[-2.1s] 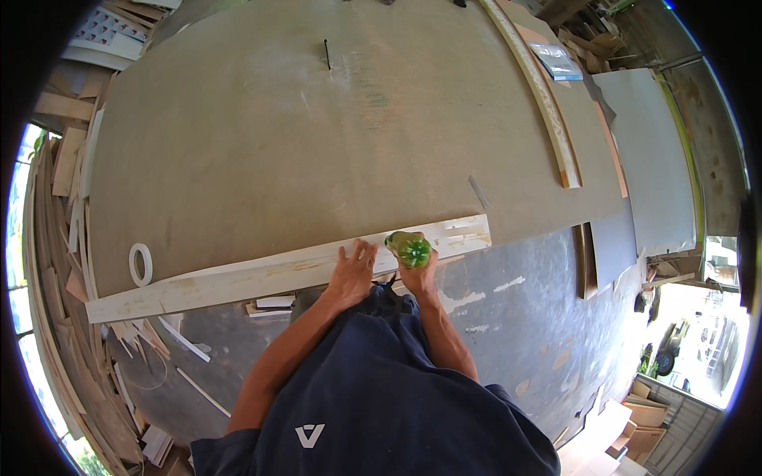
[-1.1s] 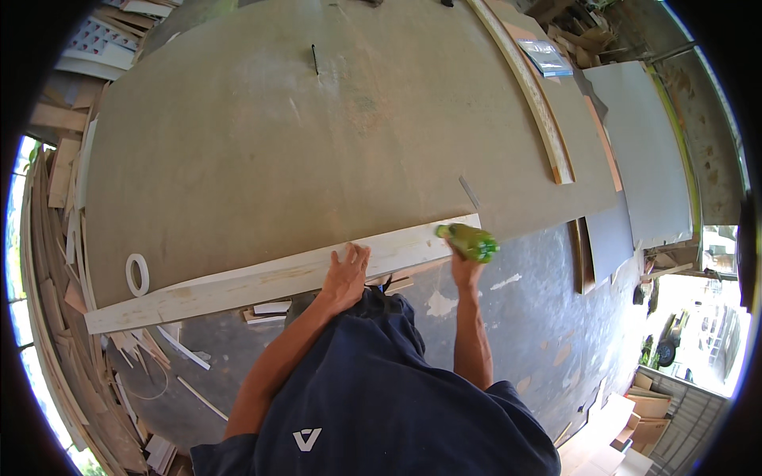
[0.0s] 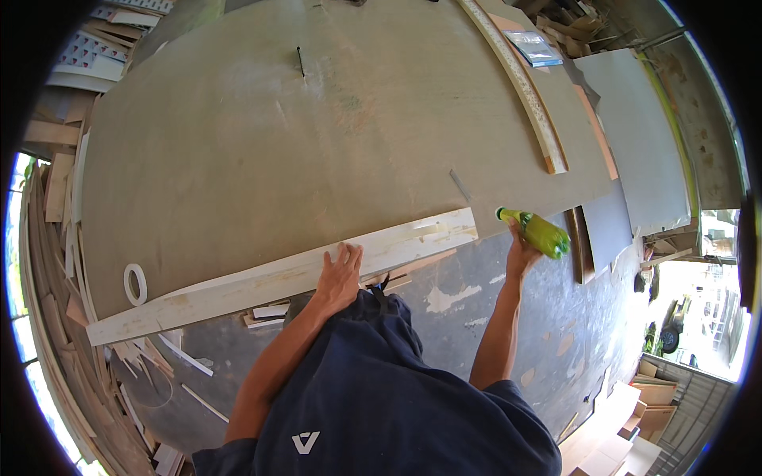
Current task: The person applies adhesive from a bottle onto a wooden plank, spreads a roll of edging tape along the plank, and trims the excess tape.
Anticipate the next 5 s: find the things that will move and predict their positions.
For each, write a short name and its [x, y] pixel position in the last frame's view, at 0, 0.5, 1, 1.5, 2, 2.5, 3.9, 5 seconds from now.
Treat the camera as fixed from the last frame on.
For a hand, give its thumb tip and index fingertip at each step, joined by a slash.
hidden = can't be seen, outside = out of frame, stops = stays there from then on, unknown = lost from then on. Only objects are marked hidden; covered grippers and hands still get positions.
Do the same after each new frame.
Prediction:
green plastic glue bottle: [537, 232] [445, 239] [485, 217] [515, 218] [449, 239] [491, 222] [460, 228] [426, 241]
right hand: [509, 221]/[524, 218] [431, 241]/[438, 231] [466, 219]/[474, 214] [496, 218]/[508, 213] [430, 243]/[440, 231] [471, 224]/[480, 217] [440, 231]/[448, 227] [416, 245]/[418, 232]

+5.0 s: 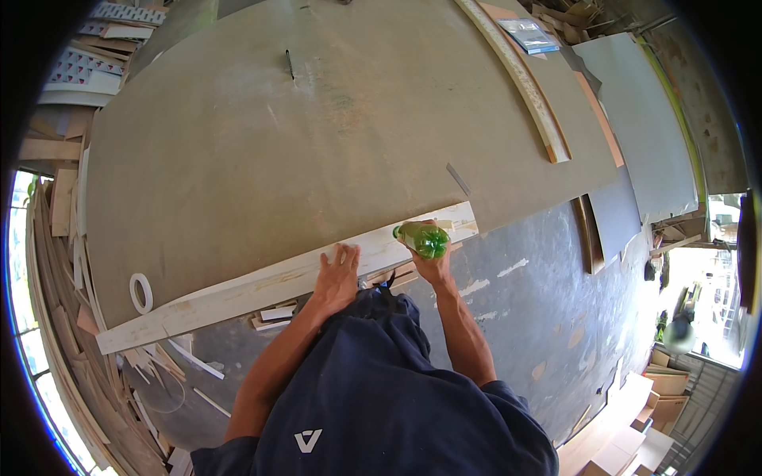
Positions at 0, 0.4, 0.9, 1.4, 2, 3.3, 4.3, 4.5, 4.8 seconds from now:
green plastic glue bottle: [423, 238] [477, 215] [492, 242] [464, 231] [491, 221] [494, 215] [388, 256] [416, 245] [389, 248]
left hand: [351, 278]/[355, 247] [350, 278]/[355, 247] [351, 275]/[355, 246] [350, 280]/[355, 247] [349, 280]/[355, 247] [348, 280]/[354, 247] [338, 284]/[343, 255] [324, 287]/[329, 261] [301, 295]/[308, 271]
right hand: [412, 242]/[414, 229] [459, 220]/[466, 212] [459, 229]/[472, 220] [445, 233]/[454, 226] [472, 222]/[481, 217] [474, 213]/[482, 208] [375, 255]/[378, 240] [407, 250]/[404, 236] [376, 249]/[379, 237]

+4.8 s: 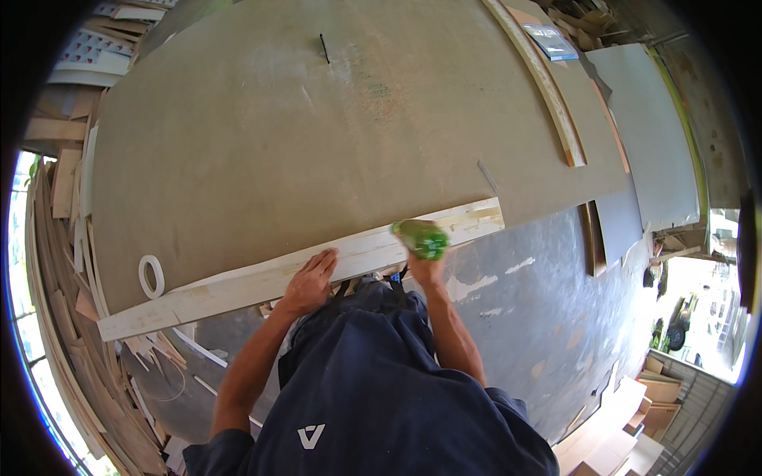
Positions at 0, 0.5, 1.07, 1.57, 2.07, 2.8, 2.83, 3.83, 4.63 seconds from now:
green plastic glue bottle: [421, 238] [462, 226] [470, 228] [465, 228] [416, 241] [388, 247] [396, 246] [381, 248] [447, 234]
right hand: [408, 239]/[412, 227] [438, 226]/[447, 219] [447, 227]/[457, 223] [447, 233]/[456, 223] [405, 245]/[405, 232] [380, 248]/[381, 237] [389, 246]/[392, 235] [379, 251]/[380, 237] [417, 238]/[430, 227]

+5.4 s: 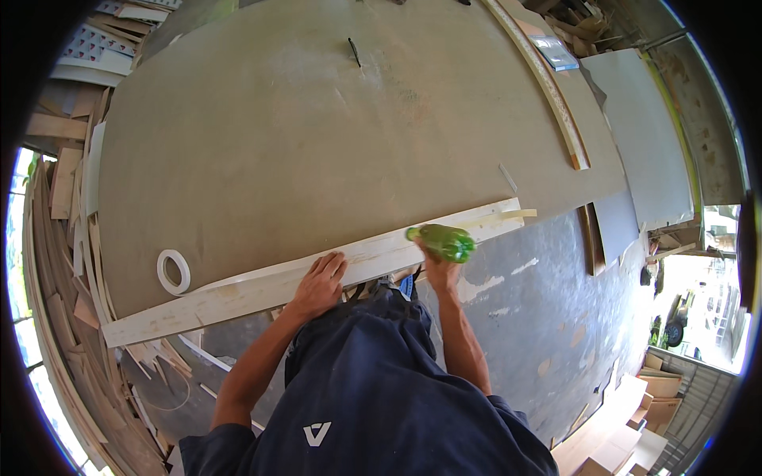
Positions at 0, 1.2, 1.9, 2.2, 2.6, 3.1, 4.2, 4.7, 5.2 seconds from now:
green plastic glue bottle: [444, 242] [436, 241] [424, 247] [460, 233] [425, 249] [382, 262] [383, 258] [460, 238] [474, 228]
left hand: [337, 286]/[343, 263] [345, 288]/[351, 267] [344, 288]/[351, 267] [345, 289]/[351, 267] [330, 289]/[336, 268] [316, 299]/[322, 275] [331, 294]/[327, 264] [337, 295]/[337, 265] [333, 293]/[334, 265]
right hand: [413, 241]/[424, 234] [412, 242]/[420, 232] [411, 250]/[418, 239] [431, 233]/[440, 230] [406, 254]/[417, 237] [377, 259]/[379, 245] [370, 256]/[374, 242] [430, 238]/[442, 232] [449, 229]/[459, 223]

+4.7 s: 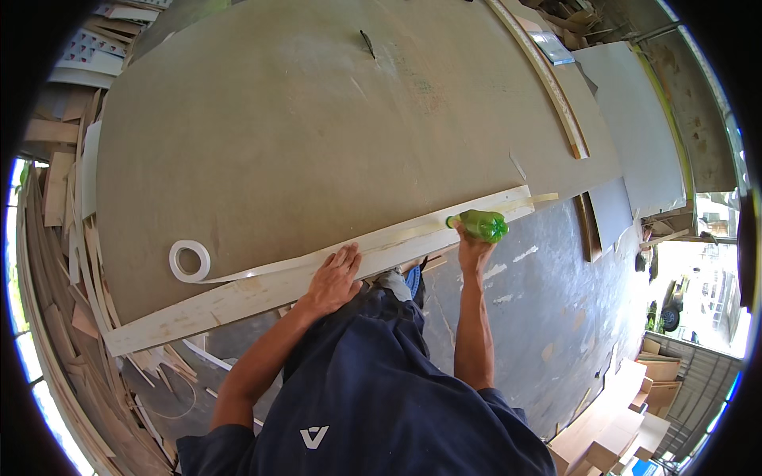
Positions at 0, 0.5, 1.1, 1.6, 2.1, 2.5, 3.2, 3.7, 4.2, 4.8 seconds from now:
green plastic glue bottle: [480, 225] [491, 215] [446, 233] [387, 252] [463, 237] [415, 243] [462, 232] [473, 234] [440, 246] [403, 249]
left hand: [360, 285]/[358, 255] [355, 284]/[355, 255] [336, 282]/[337, 260] [340, 288]/[342, 265] [345, 287]/[345, 262] [348, 285]/[349, 260] [353, 282]/[355, 257] [353, 281]/[357, 257] [357, 280]/[361, 259] [351, 277]/[355, 264]
right hand: [450, 225]/[462, 219] [467, 216]/[476, 211] [426, 236]/[433, 230] [379, 253]/[383, 237] [433, 236]/[444, 226] [397, 248]/[405, 235] [437, 234]/[447, 224] [466, 236]/[475, 225] [409, 242]/[423, 235] [393, 248]/[400, 237]

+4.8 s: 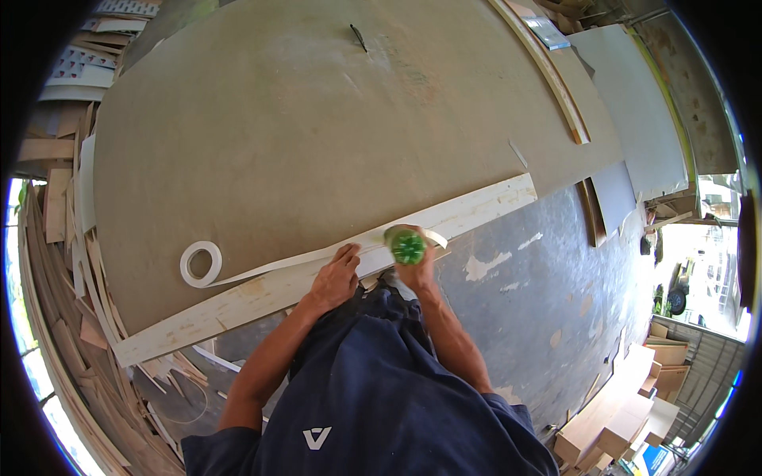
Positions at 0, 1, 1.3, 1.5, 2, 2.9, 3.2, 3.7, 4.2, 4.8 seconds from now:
green plastic glue bottle: [406, 244] [405, 239] [469, 246] [482, 277] [488, 267] [584, 219] [585, 205] [585, 189] [584, 176] [572, 189]
roll of white edging tape: [201, 264] [201, 263] [201, 263] [201, 265] [202, 263] [197, 266] [177, 269] [191, 257] [217, 258] [223, 258]
left hand: [355, 274]/[358, 262] [352, 273]/[358, 259] [351, 273]/[356, 260] [350, 272]/[355, 262] [347, 272]/[352, 265] [202, 248]/[192, 255] [164, 267]/[165, 274] [233, 284]/[231, 270] [247, 307]/[236, 290] [328, 293]/[316, 268]
right hand: [396, 244]/[403, 231] [389, 244]/[392, 233] [440, 248]/[451, 239] [479, 274]/[468, 269] [494, 263]/[488, 254] [585, 213]/[575, 204] [584, 193]/[579, 188] [585, 180]/[579, 175] [585, 169]/[578, 165] [572, 183]/[565, 178]

